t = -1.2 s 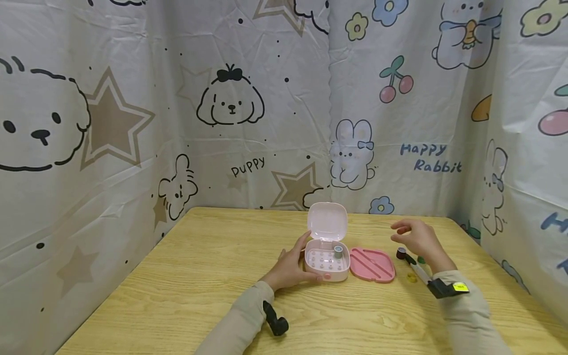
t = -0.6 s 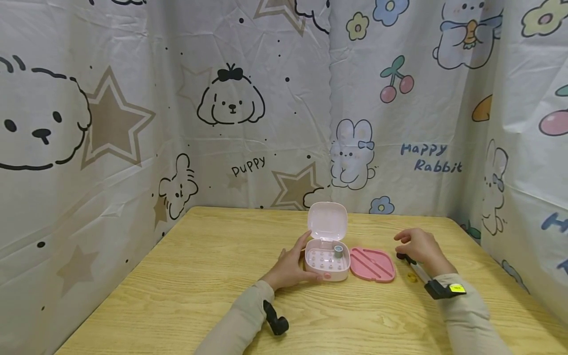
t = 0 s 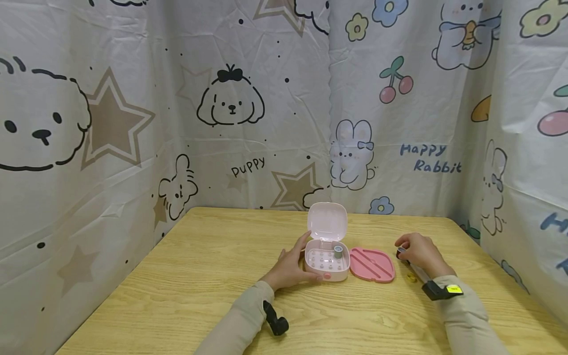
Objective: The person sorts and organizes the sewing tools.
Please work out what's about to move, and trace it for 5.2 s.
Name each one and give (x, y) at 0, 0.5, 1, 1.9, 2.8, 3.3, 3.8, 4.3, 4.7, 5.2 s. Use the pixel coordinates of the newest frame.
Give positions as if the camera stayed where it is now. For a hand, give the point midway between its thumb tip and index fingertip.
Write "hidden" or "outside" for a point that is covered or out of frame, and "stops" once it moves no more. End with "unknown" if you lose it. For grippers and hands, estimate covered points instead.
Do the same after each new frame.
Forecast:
dark maroon thread spool: (401, 252) (401, 252) (402, 252) (402, 252) (396, 242) (390, 237) (385, 233) (382, 233) (377, 234) (364, 234)
right hand: (395, 249) (396, 249) (396, 250) (396, 247) (389, 238) (383, 234) (378, 231) (374, 230) (370, 231) (357, 231)

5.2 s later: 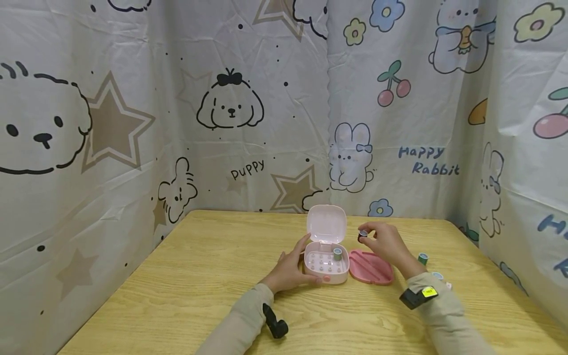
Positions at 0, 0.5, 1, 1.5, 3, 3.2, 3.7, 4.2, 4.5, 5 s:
dark maroon thread spool: (363, 236) (347, 239) (337, 243) (330, 247) (330, 252) stops
right hand: (356, 233) (343, 236) (333, 240) (326, 245) (325, 251) stops

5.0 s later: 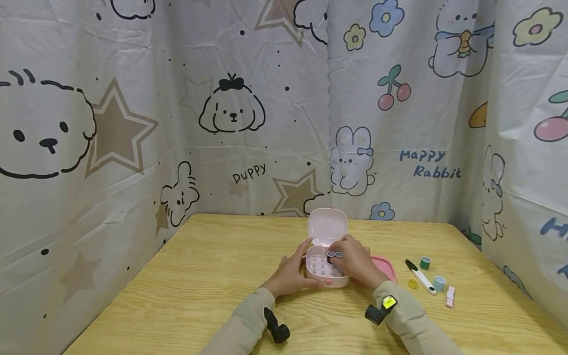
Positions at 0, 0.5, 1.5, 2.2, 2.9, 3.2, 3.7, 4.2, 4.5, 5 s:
right hand: (328, 254) (333, 252) (345, 242) (358, 234) (381, 228) (388, 229) (397, 230) (402, 236) (406, 239) (413, 249)

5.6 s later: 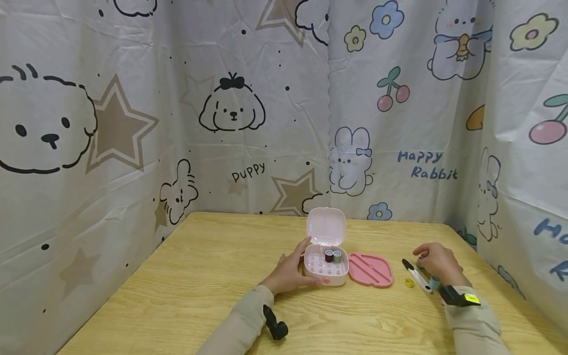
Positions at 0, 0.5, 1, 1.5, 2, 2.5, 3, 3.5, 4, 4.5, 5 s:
dark green thread spool: (420, 262) (421, 261) (421, 261) (421, 261) (421, 258) (418, 245) (410, 240) (403, 235) (396, 232) (388, 231) (378, 230)
right hand: (412, 256) (414, 259) (414, 259) (414, 258) (414, 254) (409, 242) (401, 238) (395, 234) (387, 230) (379, 228) (369, 229)

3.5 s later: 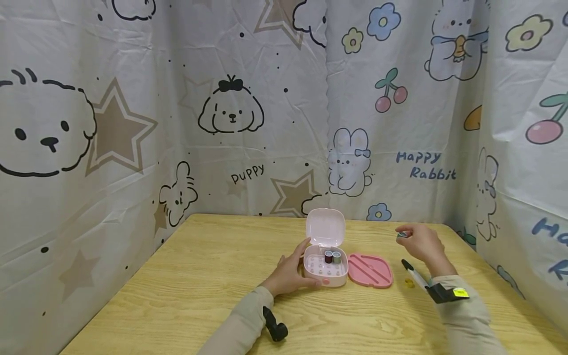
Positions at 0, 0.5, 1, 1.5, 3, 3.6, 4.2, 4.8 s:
dark green thread spool: (402, 236) (395, 233) (386, 231) (377, 231) (322, 245) (321, 253) stops
right hand: (394, 234) (386, 231) (378, 229) (368, 229) (317, 243) (316, 252) stops

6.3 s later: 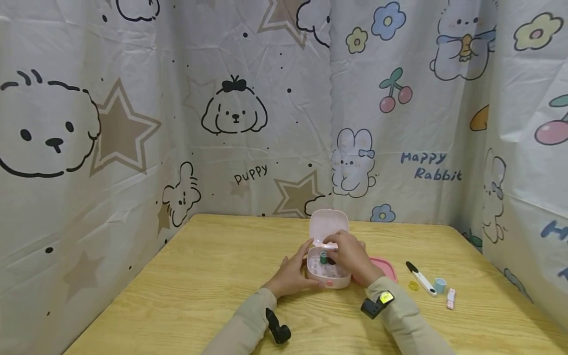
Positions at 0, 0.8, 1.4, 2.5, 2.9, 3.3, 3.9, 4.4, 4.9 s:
right hand: (323, 247) (337, 239) (356, 241) (392, 251) (404, 255) (414, 260) (423, 274) (430, 278) (430, 278)

